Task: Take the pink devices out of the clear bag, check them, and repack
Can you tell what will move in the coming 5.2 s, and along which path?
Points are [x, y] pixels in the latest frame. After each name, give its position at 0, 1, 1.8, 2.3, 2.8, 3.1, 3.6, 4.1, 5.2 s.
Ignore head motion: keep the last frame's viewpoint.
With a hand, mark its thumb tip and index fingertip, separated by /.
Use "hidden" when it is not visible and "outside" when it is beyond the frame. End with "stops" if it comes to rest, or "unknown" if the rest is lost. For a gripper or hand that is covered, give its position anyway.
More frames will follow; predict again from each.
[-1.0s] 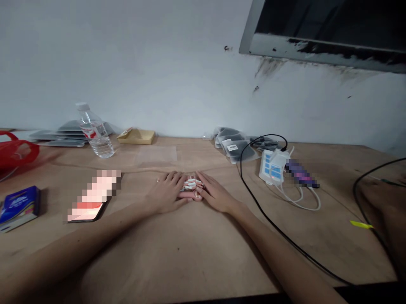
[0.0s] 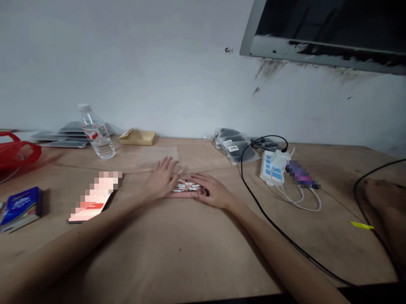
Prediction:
pink-handled beaded jump rope bundle: [187, 187] [188, 189] [204, 173] [202, 179] [198, 183] [196, 184] [194, 188] [189, 187] [187, 186]
clear plastic bag: [157, 156] [157, 166] [161, 173] [168, 178] [171, 183] [172, 184] stops
left hand: [178, 173]/[177, 163] [169, 170]/[164, 159] [179, 184]/[172, 163] [187, 188]/[178, 160] [190, 197]/[184, 166] [191, 198]/[185, 169] [194, 205]/[189, 176] [192, 200]/[187, 173] [191, 199]/[187, 173]
right hand: [192, 196]/[186, 180] [191, 201]/[188, 181] [203, 179]/[205, 168] [202, 187]/[202, 173] [203, 184]/[198, 174] [202, 184]/[195, 175] [206, 177]/[200, 169] [199, 180]/[197, 169] [198, 190]/[194, 176]

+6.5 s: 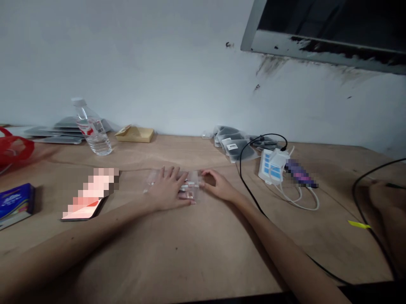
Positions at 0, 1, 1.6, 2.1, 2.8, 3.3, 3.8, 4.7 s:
pink-handled beaded jump rope bundle: [183, 187] [181, 179] [181, 183] [181, 182] [195, 186] [193, 183] stops
clear plastic bag: [174, 186] [171, 178] [171, 181] [172, 181] [194, 188] [192, 184] stops
left hand: [194, 202]/[187, 175] [190, 186]/[181, 165] [191, 193]/[183, 172] [186, 186]/[182, 173] [184, 185]/[183, 171] [180, 182]/[177, 174] stops
right hand: [199, 183]/[199, 175] [200, 181]/[195, 173] [190, 198]/[189, 173] [190, 197]/[189, 174] [203, 176]/[199, 171] [201, 184]/[199, 169] stops

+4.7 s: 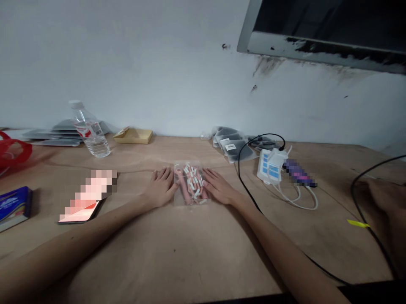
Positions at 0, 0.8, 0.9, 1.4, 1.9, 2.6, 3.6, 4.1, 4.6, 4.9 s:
pink-handled beaded jump rope bundle: [192, 183] [192, 183] [192, 184] [181, 187] [179, 182] [179, 183] [189, 179] [189, 183] [194, 180] [194, 180]
clear plastic bag: [191, 184] [191, 184] [191, 184] [181, 187] [174, 182] [175, 182] [172, 179] [173, 181] [171, 179] [170, 179]
left hand: [178, 182]/[175, 173] [181, 182]/[176, 173] [184, 185]/[177, 173] [172, 179]/[172, 179] [183, 194]/[180, 171] [182, 195]/[180, 172] [179, 191]/[177, 169] [181, 195]/[180, 170] [180, 192]/[175, 166] [178, 192]/[175, 166]
right hand: [202, 183]/[198, 171] [203, 181]/[198, 173] [203, 180]/[198, 172] [202, 178]/[203, 173] [195, 191]/[193, 180] [199, 184]/[197, 173] [211, 177]/[205, 170] [195, 190]/[191, 174] [199, 190]/[196, 173] [199, 189]/[195, 173]

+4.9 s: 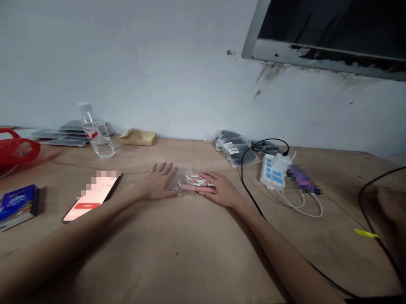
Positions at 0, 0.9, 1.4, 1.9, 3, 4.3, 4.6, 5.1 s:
pink-handled beaded jump rope bundle: [197, 183] [194, 187] [199, 189] [197, 184] [187, 179] stops
clear plastic bag: [173, 182] [168, 156] stops
left hand: [181, 194]/[178, 168] [184, 180]/[185, 167] [198, 205]/[197, 179] [192, 194]/[194, 175] [198, 173]/[200, 176] [199, 190]/[202, 189] stops
right hand: [201, 192]/[197, 176] [195, 194]/[191, 180] [212, 172]/[203, 167] [214, 172]/[204, 167] [189, 155]/[175, 159] [189, 145]/[171, 148] [192, 143]/[173, 147] [193, 141]/[172, 149]

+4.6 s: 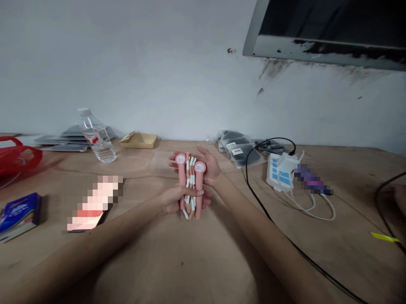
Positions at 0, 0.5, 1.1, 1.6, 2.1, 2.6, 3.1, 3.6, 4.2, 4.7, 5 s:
pink-handled beaded jump rope bundle: [190, 185] [191, 185] [191, 186] [190, 187] [191, 187] [193, 176] [194, 190] [196, 193] stops
left hand: [203, 193]/[206, 191] [204, 194]/[207, 194] [203, 196]/[206, 196] [203, 195]/[207, 194] [205, 196]/[209, 196] [178, 182]/[182, 176] [188, 194]/[186, 183] [196, 201]/[190, 183] [194, 200]/[188, 183] [194, 197]/[190, 184] [193, 194]/[191, 185]
right hand: [194, 146]/[175, 151] [196, 143]/[174, 152] [195, 147]/[174, 153] [195, 147]/[173, 153] [195, 145]/[174, 153] [215, 158]/[199, 157] [204, 194]/[198, 179] [202, 202]/[198, 180] [200, 200]/[198, 178] [197, 204]/[194, 180] [201, 204]/[193, 184]

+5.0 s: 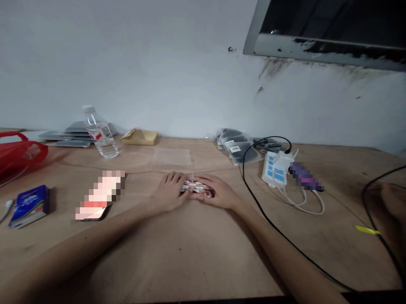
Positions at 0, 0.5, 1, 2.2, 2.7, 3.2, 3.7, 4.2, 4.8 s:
pink-handled beaded jump rope bundle: [195, 187] [196, 188] [198, 189] [207, 176] [206, 183] [206, 184] [199, 186] [196, 190] [192, 183]
clear plastic bag: [172, 156] [172, 156] [172, 156] [177, 182] [175, 181] [179, 182] [182, 186] [180, 186] [175, 180]
left hand: [191, 188]/[190, 180] [192, 187]/[191, 176] [182, 176]/[179, 161] [188, 198]/[185, 171] [186, 194]/[182, 173] [188, 194]/[184, 171] [193, 202]/[190, 176] [192, 203]/[190, 176] [186, 193]/[183, 173]
right hand: [199, 198]/[192, 180] [193, 200]/[189, 180] [200, 200]/[198, 174] [204, 182]/[207, 173] [206, 191]/[204, 176] [206, 189]/[202, 176] [216, 173]/[211, 165] [206, 181]/[202, 166] [204, 193]/[200, 175]

